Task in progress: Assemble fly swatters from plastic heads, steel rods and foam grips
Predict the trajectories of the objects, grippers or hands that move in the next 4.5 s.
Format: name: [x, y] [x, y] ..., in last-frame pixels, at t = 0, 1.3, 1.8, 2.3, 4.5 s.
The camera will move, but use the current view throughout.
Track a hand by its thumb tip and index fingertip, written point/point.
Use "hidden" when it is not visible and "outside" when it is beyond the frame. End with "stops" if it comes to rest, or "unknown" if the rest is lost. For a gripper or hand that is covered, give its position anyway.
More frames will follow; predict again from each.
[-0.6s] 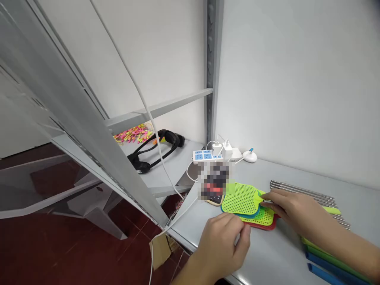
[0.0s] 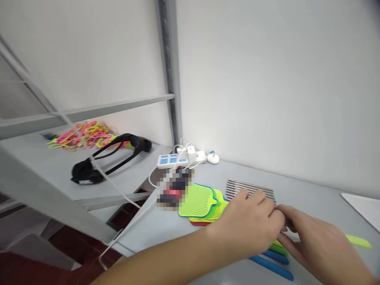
neon yellow foam grip: [355, 240] hidden [350, 282] [324, 254] [271, 281]
telescopic steel rod: [286, 228] [294, 250] [316, 272] [247, 172] [253, 180]
left hand: [275, 223]/[271, 223] [272, 248]/[281, 240] [273, 276]/[282, 279] [243, 178]/[240, 173] unknown
right hand: [278, 225]/[277, 217] [296, 250]/[309, 276] outside [319, 254]/[313, 253] outside/[265, 274]

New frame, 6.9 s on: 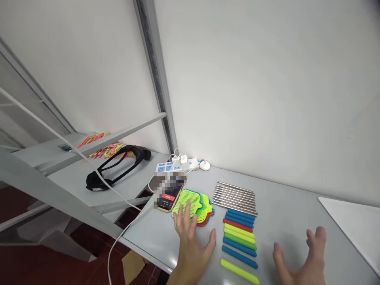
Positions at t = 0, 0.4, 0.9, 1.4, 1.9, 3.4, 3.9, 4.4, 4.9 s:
neon yellow foam grip: [240, 272] [240, 272] [240, 272] [240, 272] [247, 262] [244, 252] [243, 258] [244, 262] [245, 262]
telescopic steel rod: [236, 187] [236, 187] [236, 187] [236, 182] [274, 202] [257, 197] [257, 203] [260, 203] [260, 199]
left hand: [204, 227]/[193, 213] [205, 232]/[193, 216] [224, 260]/[229, 257] [234, 279]/[236, 259] [257, 275]/[253, 230] [242, 267]/[242, 253] [232, 259]/[237, 258] [236, 263]/[241, 262] [237, 265]/[241, 263]

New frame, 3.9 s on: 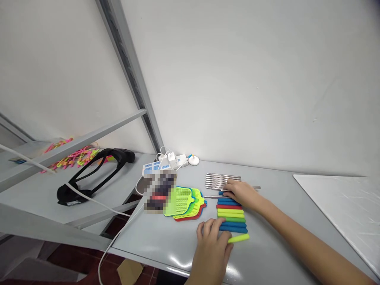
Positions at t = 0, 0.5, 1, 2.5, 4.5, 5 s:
neon yellow foam grip: [237, 239] [238, 242] [239, 242] [230, 262] hidden hidden
telescopic steel rod: [244, 188] [247, 188] [247, 184] [302, 260] [239, 241] [241, 247]
left hand: [228, 242]/[231, 241] [231, 245]/[235, 243] [232, 246]/[236, 243] [233, 262]/[236, 259] [241, 239]/[247, 256] unknown
right hand: [224, 192]/[227, 194] [228, 192]/[230, 192] [230, 193]/[231, 193] [372, 238]/outside [230, 233]/[234, 257] [230, 237]/[232, 255]

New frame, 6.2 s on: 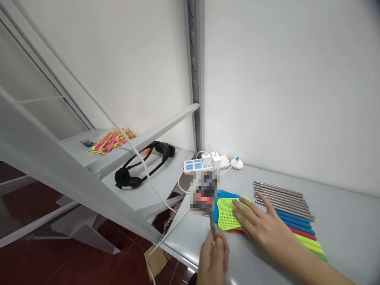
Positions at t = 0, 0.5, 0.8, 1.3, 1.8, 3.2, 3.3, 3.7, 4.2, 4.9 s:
neon yellow swatter head: [232, 214] [379, 221] outside outside outside outside outside outside outside hidden
neon yellow foam grip: hidden hidden hidden hidden [289, 263] outside outside outside [276, 281] [236, 228]
telescopic steel rod: [213, 226] [297, 248] [306, 252] [308, 257] [311, 257] [347, 272] [348, 271] [348, 281] [352, 246] outside
left hand: [219, 235]/[226, 248] [296, 262]/[294, 265] [301, 268]/[301, 269] [301, 270]/[302, 265] [300, 272]/[301, 262] [350, 284]/outside outside [357, 282]/outside [303, 253]/[298, 262] [286, 237]/[276, 245]
right hand: [242, 226]/[233, 212] [358, 231]/[355, 246] [372, 260]/outside [372, 259]/outside [373, 265]/outside [353, 250]/[363, 276] [350, 245]/[362, 272] [346, 262]/[351, 276] outside outside

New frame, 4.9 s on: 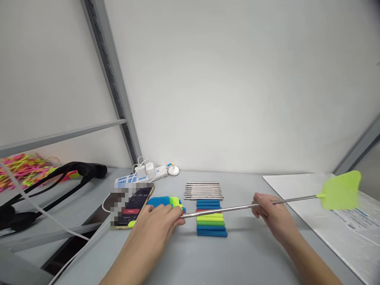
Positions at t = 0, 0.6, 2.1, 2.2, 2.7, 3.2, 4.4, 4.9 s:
neon yellow swatter head: [341, 192] outside hidden hidden hidden hidden outside outside
neon yellow foam grip: [135, 223] [71, 211] outside outside outside outside outside outside
telescopic steel rod: [243, 207] [249, 213] outside outside outside outside outside outside
left hand: [180, 216]/[176, 227] [143, 212]/[128, 210] [101, 276]/outside [98, 280]/outside outside [144, 275]/[141, 277] outside outside
right hand: [256, 192]/[269, 212] [340, 203]/[351, 231] outside outside outside outside outside/[246, 264] outside/[289, 276]

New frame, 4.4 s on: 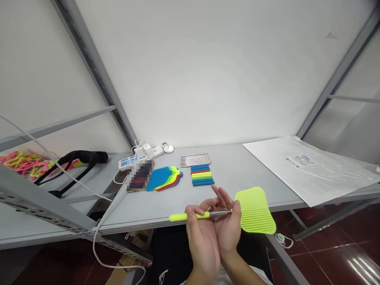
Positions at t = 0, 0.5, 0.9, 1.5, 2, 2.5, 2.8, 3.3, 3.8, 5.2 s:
neon yellow swatter head: [255, 211] [284, 203] [314, 207] [251, 161] [231, 150] [227, 153] stops
neon yellow foam grip: [188, 216] [220, 217] [231, 231] [230, 230] [245, 170] hidden hidden hidden hidden [237, 177]
telescopic steel rod: [220, 213] [246, 210] [259, 222] [239, 195] [240, 163] [236, 164] stops
blue foam grip: [203, 184] [203, 184] [203, 184] [203, 184] [203, 184] [203, 184] [202, 185] [205, 189] [183, 198] [208, 188]
telescopic steel rod: hidden hidden hidden hidden [194, 155] [194, 155] [194, 155] [195, 156] [208, 135] [213, 173]
left hand: [189, 207]/[200, 214] [214, 204]/[219, 211] [220, 213]/[228, 227] [228, 210]/[233, 211] [200, 186]/[200, 184] [195, 188]/[198, 184] [194, 190]/[197, 189] [201, 196]/[197, 192] [178, 191]/[184, 192] [214, 183]/[217, 177]
right hand: [238, 197]/[221, 187] [264, 196]/[244, 188] [274, 205]/[250, 203] [231, 200]/[226, 194] [240, 168]/[239, 164] [234, 163]/[236, 160] [198, 151]/[197, 153] [189, 156]/[190, 156] [204, 133]/[204, 131] [209, 161]/[214, 177]

